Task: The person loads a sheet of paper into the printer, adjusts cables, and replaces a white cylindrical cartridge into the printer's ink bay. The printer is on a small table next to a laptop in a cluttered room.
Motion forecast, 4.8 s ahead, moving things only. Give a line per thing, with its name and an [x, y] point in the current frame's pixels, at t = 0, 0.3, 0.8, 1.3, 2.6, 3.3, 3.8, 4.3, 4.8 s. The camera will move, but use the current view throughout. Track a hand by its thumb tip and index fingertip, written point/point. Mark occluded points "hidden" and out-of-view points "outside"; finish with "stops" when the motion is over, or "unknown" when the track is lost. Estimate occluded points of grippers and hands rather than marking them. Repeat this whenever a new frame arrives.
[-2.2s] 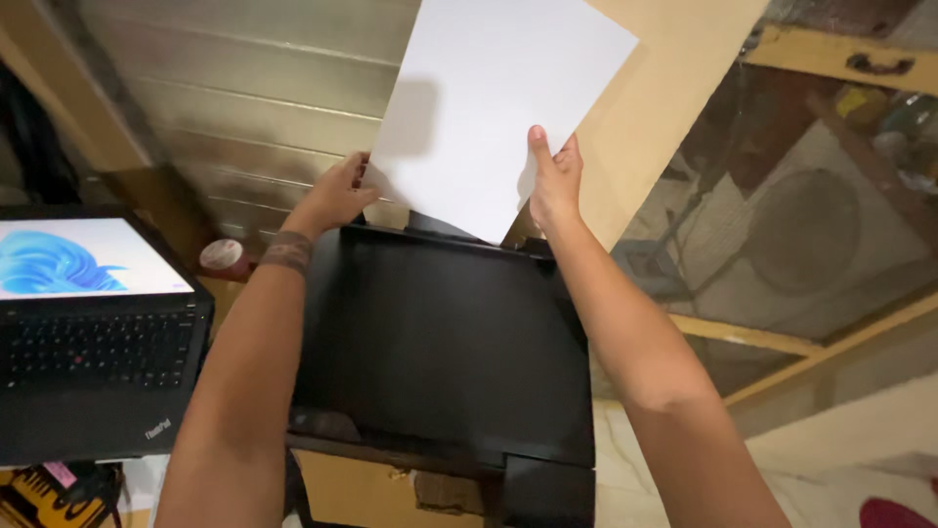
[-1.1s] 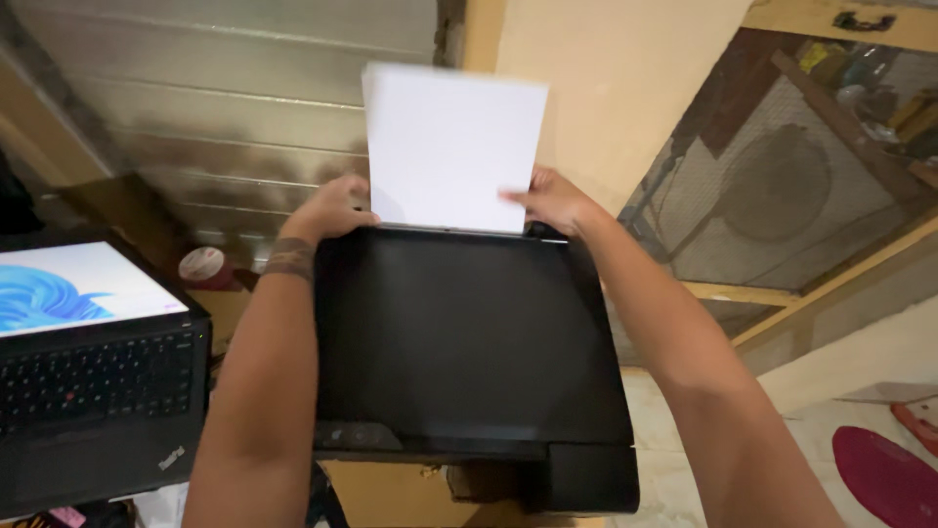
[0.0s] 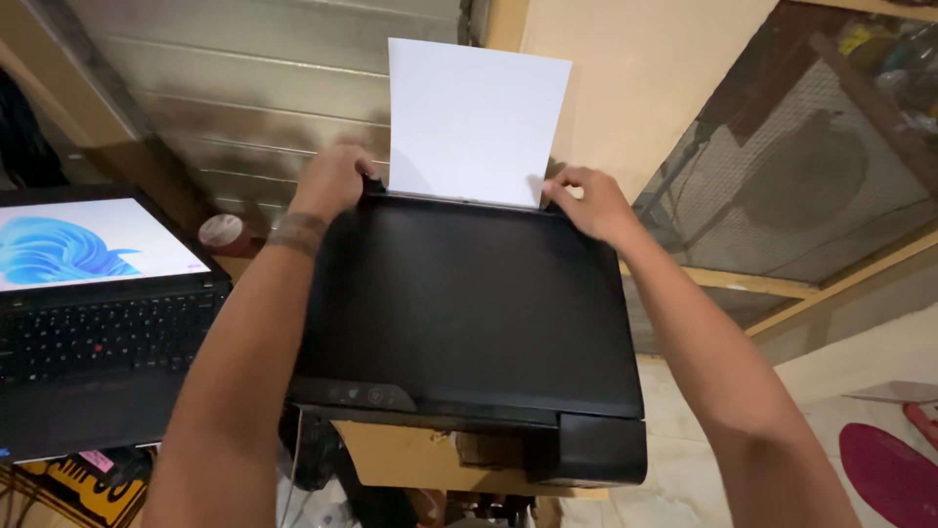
left hand: [358, 167]/[371, 168] [335, 198]/[352, 176] [240, 307]/[241, 283] [321, 411]/[311, 383] [295, 454]/[224, 435] outside outside outside [303, 381]/[253, 341]
right hand: [549, 188]/[557, 190] [553, 223]/[546, 207] [573, 180]/[587, 159] [582, 240]/[601, 213] [589, 365]/[580, 327] [586, 363]/[579, 323] [483, 435]/[467, 407] [350, 425]/[312, 380] [339, 467]/[318, 367]

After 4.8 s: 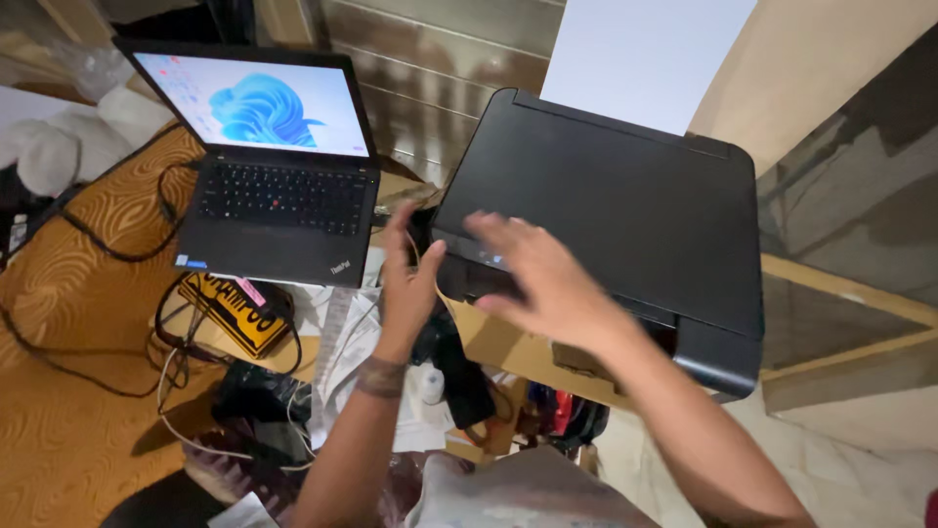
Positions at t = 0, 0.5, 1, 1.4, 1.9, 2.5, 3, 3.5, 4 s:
left hand: [438, 246]/[408, 202] [442, 242]/[432, 196] [439, 149]/[452, 142] [498, 124]/[510, 137] [505, 146]/[508, 160] [509, 155]/[505, 164] [497, 136]/[503, 148] [495, 149]/[500, 153] [493, 153]/[503, 161]
right hand: [474, 304]/[476, 218] [672, 288]/[709, 236] [670, 280]/[699, 232] [678, 279]/[708, 234] [693, 290]/[726, 251] [679, 287]/[717, 244] [650, 293]/[685, 247] stops

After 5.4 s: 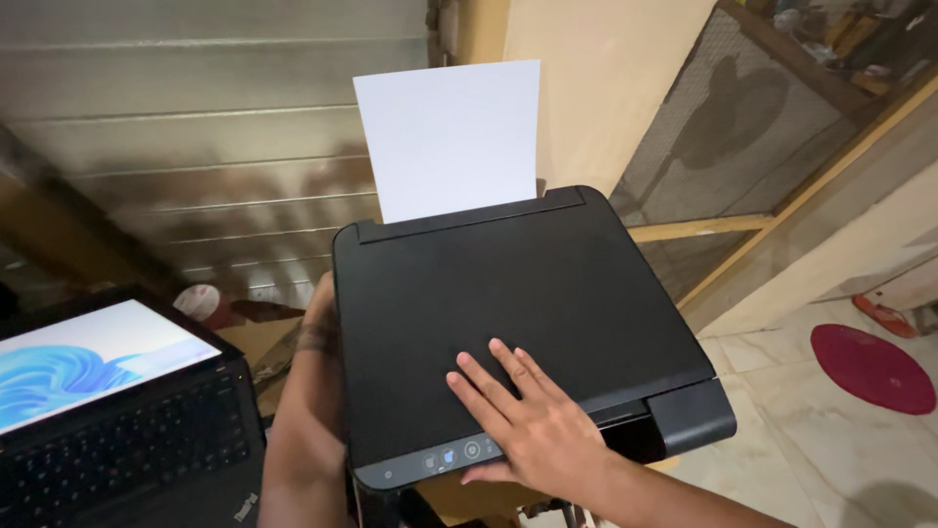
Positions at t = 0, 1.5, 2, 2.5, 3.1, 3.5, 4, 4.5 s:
left hand: [355, 267]/[366, 274] [360, 396]/[319, 351] [361, 422]/[338, 380] [368, 418]/[341, 377] [374, 417]/[338, 379] [368, 441]/[330, 402] outside outside
right hand: [465, 488]/[459, 373] [614, 449]/[615, 353] [626, 412]/[628, 333] [623, 404]/[633, 325] [625, 406]/[636, 329] [568, 463]/[558, 414] [450, 481]/[388, 448] [443, 470]/[387, 428]

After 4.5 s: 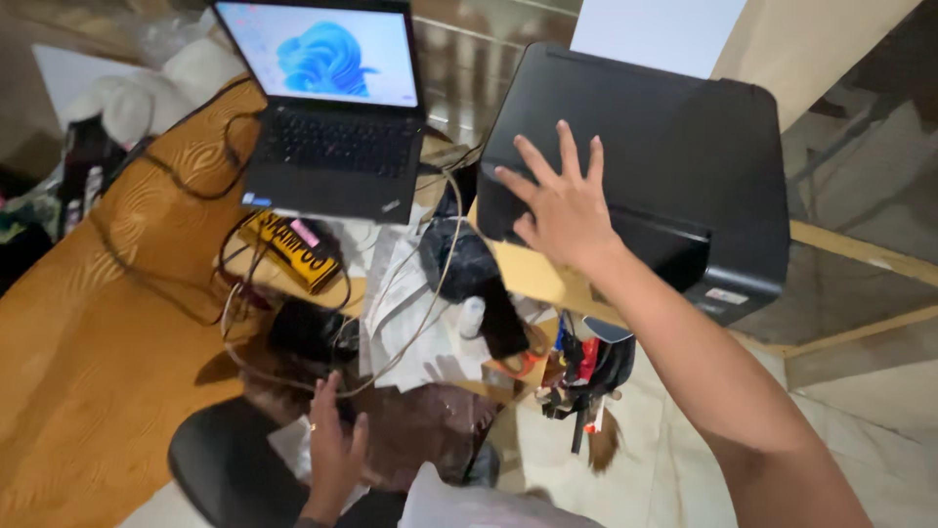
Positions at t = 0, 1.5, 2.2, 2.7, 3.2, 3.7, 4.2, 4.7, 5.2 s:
black office chair: [242, 469] [288, 451] [315, 454] stops
black extension socket block: hidden [156, 162] [156, 162] [149, 174] [174, 189] [185, 183] [215, 199] [208, 203] [209, 195]
black power cord with plug: hidden hidden hidden hidden [173, 189] [219, 197] [245, 218] [266, 246] [237, 207]
left hand: [363, 416]/[335, 377] outside outside [92, 166]/[104, 175] [141, 147]/[166, 161] [148, 149]/[182, 162] [189, 173]/[215, 182] [178, 172]/[205, 201] [175, 165]/[208, 182]
right hand: [523, 223]/[504, 169] [244, 510]/[215, 453] [199, 385]/[220, 385] [144, 351]/[158, 347] [152, 329]/[165, 323] [133, 177]/[163, 167] [158, 195]/[177, 192] [199, 222]/[216, 224] [151, 193]/[161, 178]

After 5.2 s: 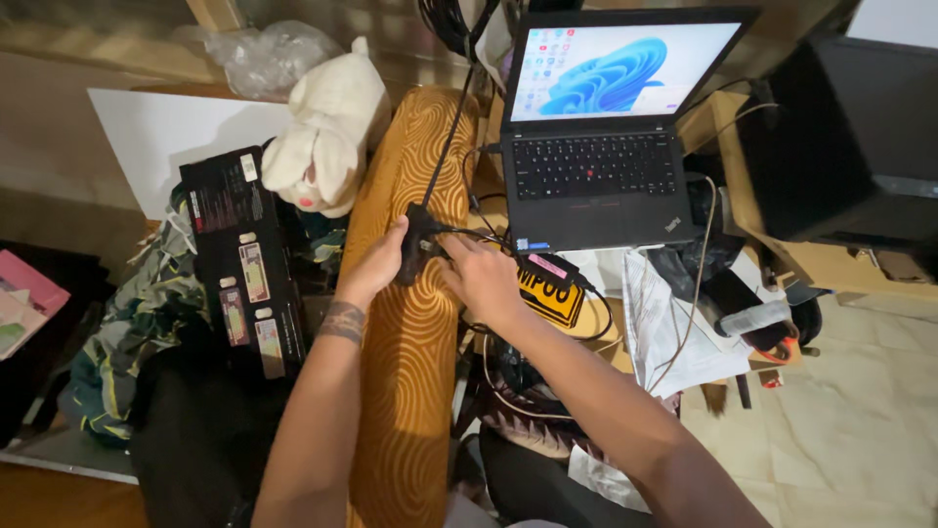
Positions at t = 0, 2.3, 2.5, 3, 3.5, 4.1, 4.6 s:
black extension socket block: [413, 242] hidden hidden hidden [365, 212] stops
left hand: [398, 217]/[404, 227] [669, 477]/[659, 445] [839, 519]/[819, 476] outside [840, 254]/[898, 209] [824, 258]/[886, 209] [862, 279]/[888, 230]
right hand: [440, 265]/[446, 247] outside outside outside [902, 468]/[900, 445] [902, 443]/[884, 422] [931, 272]/outside

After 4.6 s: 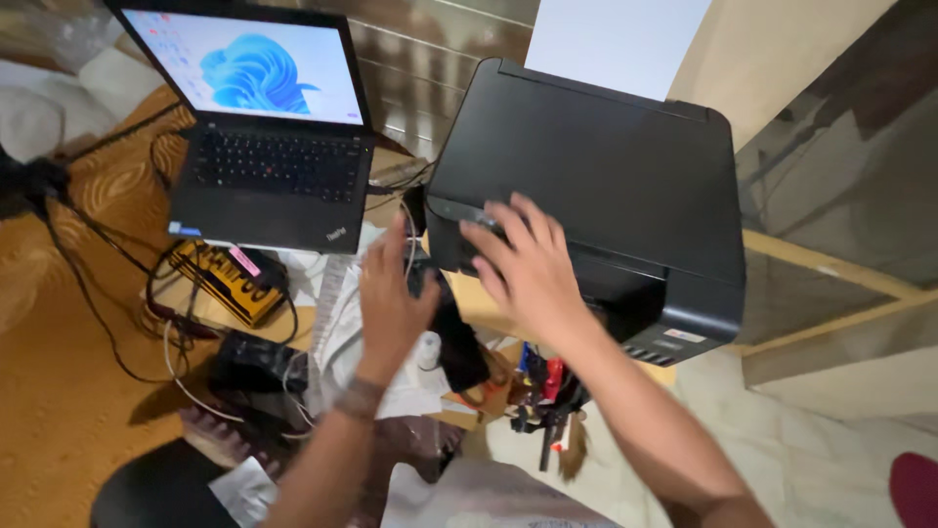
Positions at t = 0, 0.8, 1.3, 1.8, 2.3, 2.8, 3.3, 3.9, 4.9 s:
black extension socket block: [32, 182] [32, 182] [32, 182] [32, 182] [32, 182] [32, 182] [48, 201] [90, 178] [29, 195]
black power cord with plug: [38, 205] [38, 205] [38, 205] [38, 205] [38, 205] [38, 205] [38, 205] [110, 195] [340, 137]
left hand: [433, 280]/[408, 223] [428, 373]/[411, 329] [426, 378]/[412, 331] [419, 385]/[401, 340] [387, 379]/[368, 341] [38, 215]/[19, 211] [51, 178]/[43, 209] [69, 166]/[84, 223] [21, 204]/outside
right hand: [487, 277]/[476, 245] [479, 261]/[446, 208] [478, 260]/[442, 200] [483, 264]/[456, 196] [480, 260]/[449, 196] [422, 304]/[407, 261] [265, 320]/[259, 303] [93, 199]/[118, 198] [340, 167]/[346, 172]

